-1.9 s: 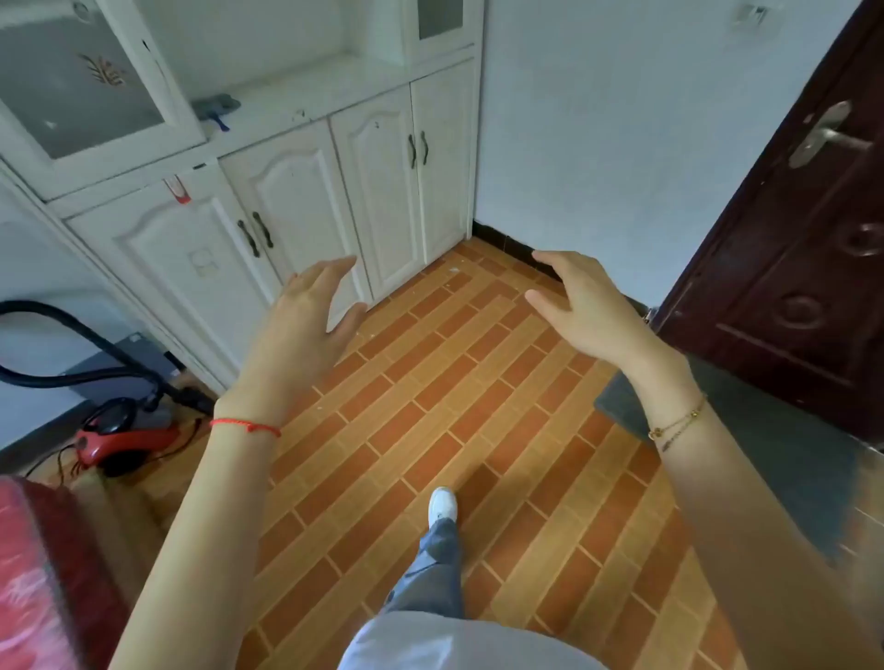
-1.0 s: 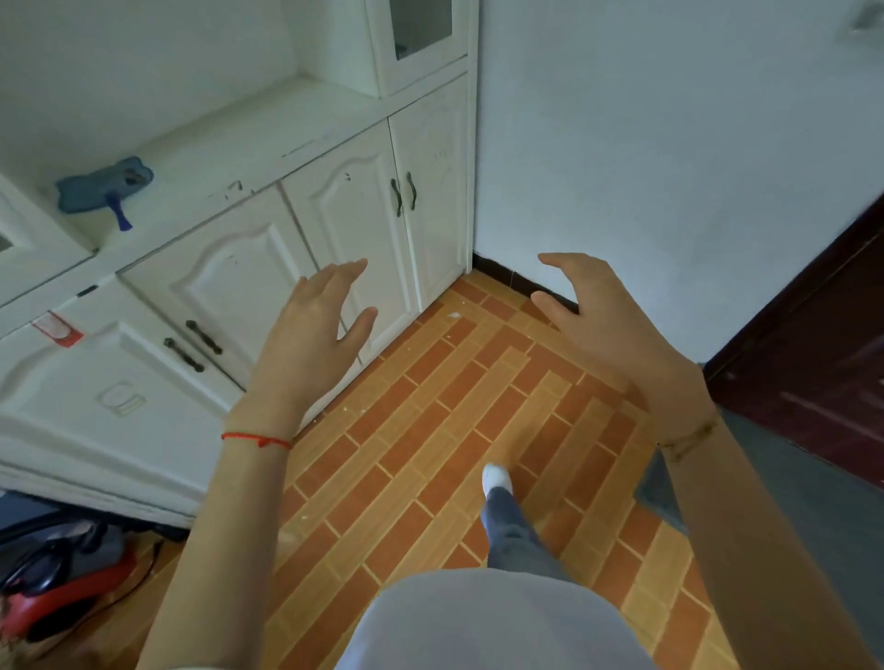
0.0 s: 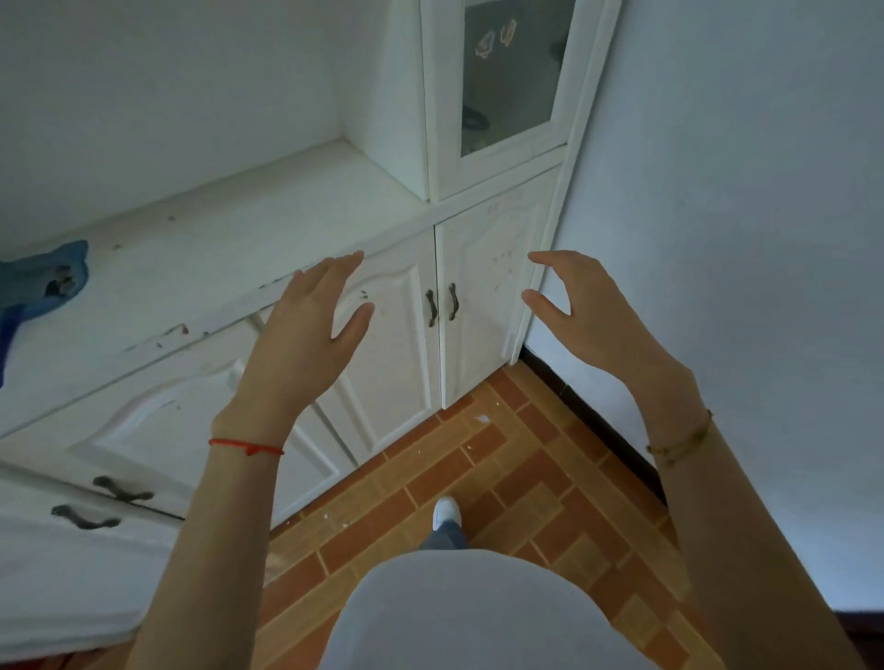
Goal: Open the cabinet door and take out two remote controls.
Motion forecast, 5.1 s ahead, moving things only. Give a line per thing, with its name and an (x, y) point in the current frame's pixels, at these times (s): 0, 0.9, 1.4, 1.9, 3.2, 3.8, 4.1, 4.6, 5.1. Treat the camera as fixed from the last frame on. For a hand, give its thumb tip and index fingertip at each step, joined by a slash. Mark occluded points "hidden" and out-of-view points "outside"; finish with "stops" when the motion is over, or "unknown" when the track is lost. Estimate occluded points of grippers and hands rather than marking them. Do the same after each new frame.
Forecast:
white glass-panel cabinet door: (511, 76) (511, 76) (511, 76) (511, 76) outside outside outside outside outside
left hand: (366, 306)/(358, 254) (391, 170)/(382, 133) (407, 20)/outside outside outside outside outside outside outside
right hand: (528, 291)/(530, 253) (493, 161)/(497, 137) outside outside outside outside outside outside outside

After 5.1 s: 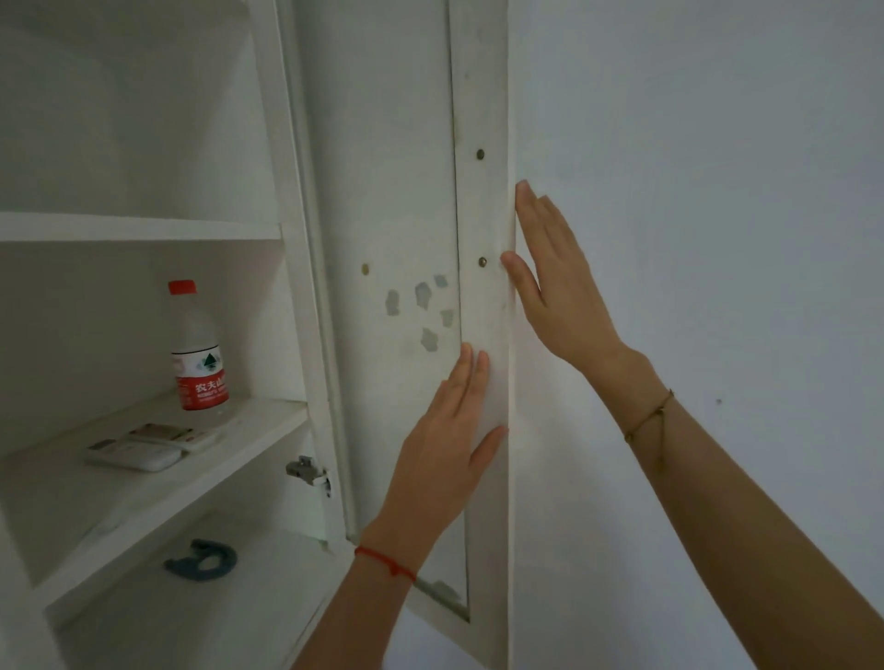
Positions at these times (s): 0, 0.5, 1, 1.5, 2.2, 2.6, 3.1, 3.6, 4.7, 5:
white remote with display screen: (134, 455) (134, 455) (134, 455) (134, 455) (134, 455) (138, 444) (161, 433) (160, 460) outside outside
white remote with colored buttons: (173, 437) (173, 437) (173, 437) (173, 437) (173, 437) (161, 434) (168, 430) (175, 445) outside outside
left hand: (509, 422)/(482, 351) (542, 384)/(521, 329) (529, 385)/(508, 331) (372, 423)/(338, 380) (149, 435)/(113, 442) (141, 439)/(100, 462) (159, 434)/(159, 439) (173, 474)/(153, 474) outside outside
right hand: (512, 250)/(528, 192) (540, 246)/(547, 204) (543, 249)/(552, 202) (411, 323)/(400, 285) (189, 407)/(201, 406) (170, 426)/(204, 433) (174, 423)/(187, 428) (200, 454)/(184, 453) outside outside

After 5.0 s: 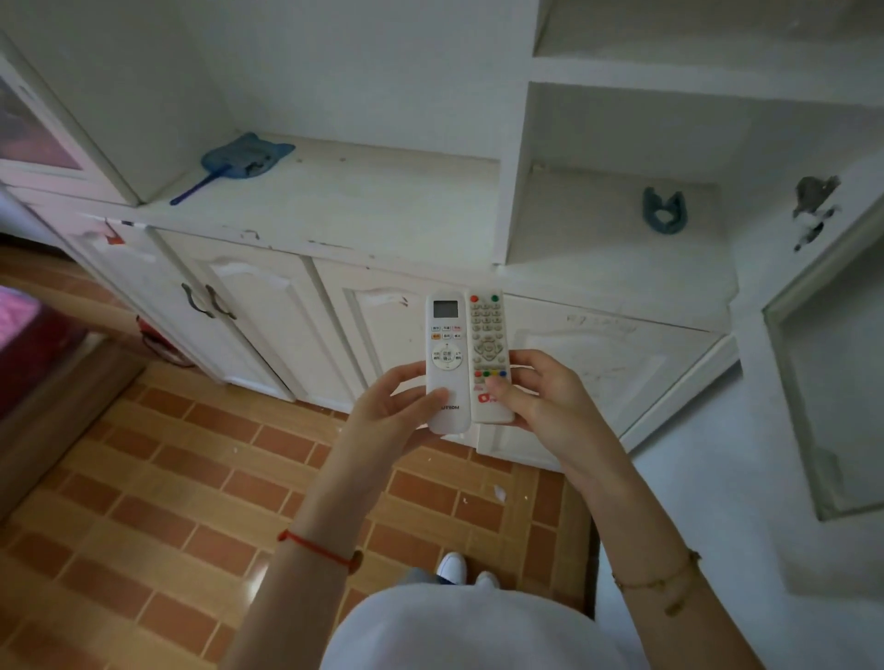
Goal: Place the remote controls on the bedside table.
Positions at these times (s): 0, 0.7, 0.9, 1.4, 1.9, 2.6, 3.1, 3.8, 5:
white remote with display screen: (446, 361) (230, 446) (109, 482) outside outside outside hidden hidden outside
white remote with colored buttons: (489, 355) (272, 417) (156, 443) outside outside outside hidden hidden outside
left hand: (446, 393)/(444, 370) (243, 481)/(234, 457) (130, 513)/(118, 495) outside outside outside unknown
right hand: (486, 379)/(491, 357) (280, 443)/(281, 417) (170, 467)/(169, 441) outside outside outside unknown

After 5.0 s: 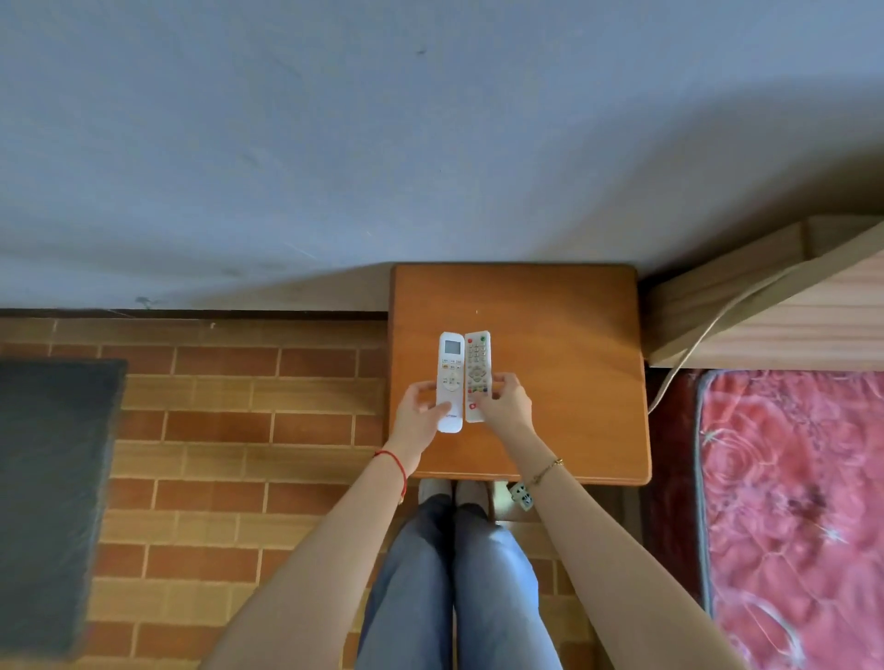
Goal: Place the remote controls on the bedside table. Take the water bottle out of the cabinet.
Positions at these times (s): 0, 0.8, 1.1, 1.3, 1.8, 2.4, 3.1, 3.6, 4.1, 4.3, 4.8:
left hand: (449, 405)/(440, 387) (453, 399)/(437, 385) (448, 401)/(437, 388) (444, 403)/(435, 382) (409, 412)/(399, 378) (309, 596)/(294, 507) outside outside unknown
right hand: (479, 393)/(492, 379) (476, 400)/(485, 386) (475, 401)/(481, 388) (475, 402)/(484, 387) (486, 408)/(499, 377) (508, 537)/(526, 444) outside/(232, 634) outside unknown

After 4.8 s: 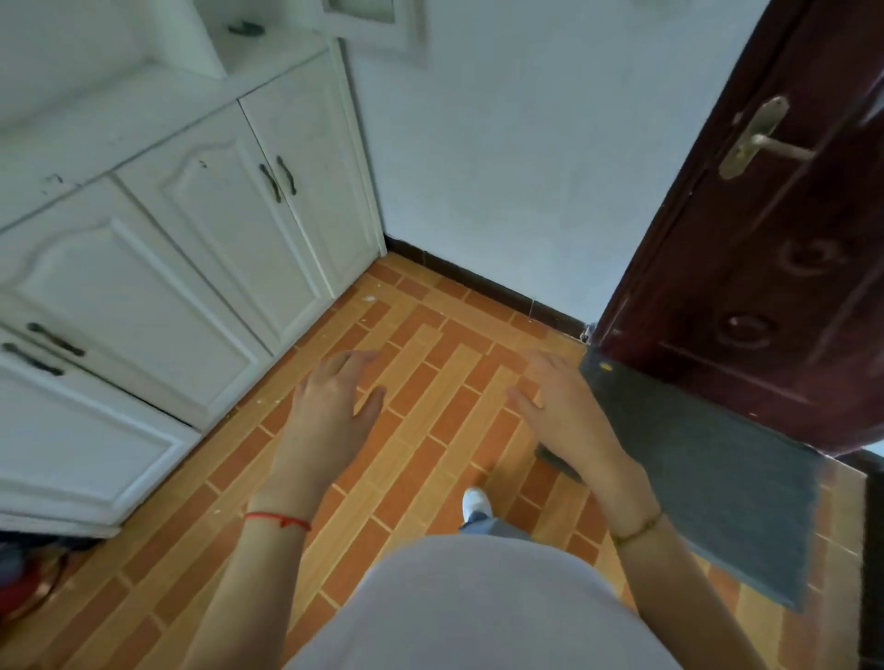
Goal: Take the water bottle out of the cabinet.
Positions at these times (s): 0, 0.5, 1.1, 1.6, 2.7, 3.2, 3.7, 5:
left hand: (382, 388)/(378, 353) (375, 234)/(365, 214) (332, 116)/(324, 102) (309, 62)/(302, 51) outside outside outside outside
right hand: (508, 386)/(518, 346) (467, 221)/(468, 199) (395, 106)/(395, 95) (362, 63)/(361, 55) outside outside outside outside

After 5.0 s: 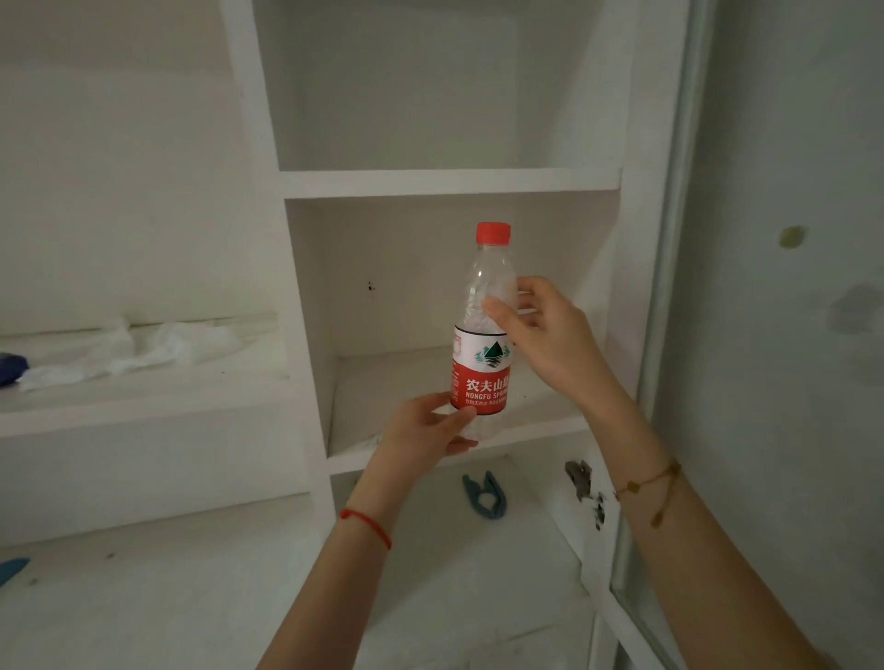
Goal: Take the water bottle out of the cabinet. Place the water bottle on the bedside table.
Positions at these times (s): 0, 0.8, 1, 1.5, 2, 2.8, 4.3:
water bottle with red cap and label: (485, 334) (421, 522) (405, 590) outside outside hidden hidden
left hand: (472, 411)/(456, 395) (400, 649)/(394, 606) outside outside outside unknown
right hand: (487, 297)/(504, 281) (409, 525)/(429, 480) (400, 594)/(415, 549) outside/(366, 643) outside unknown

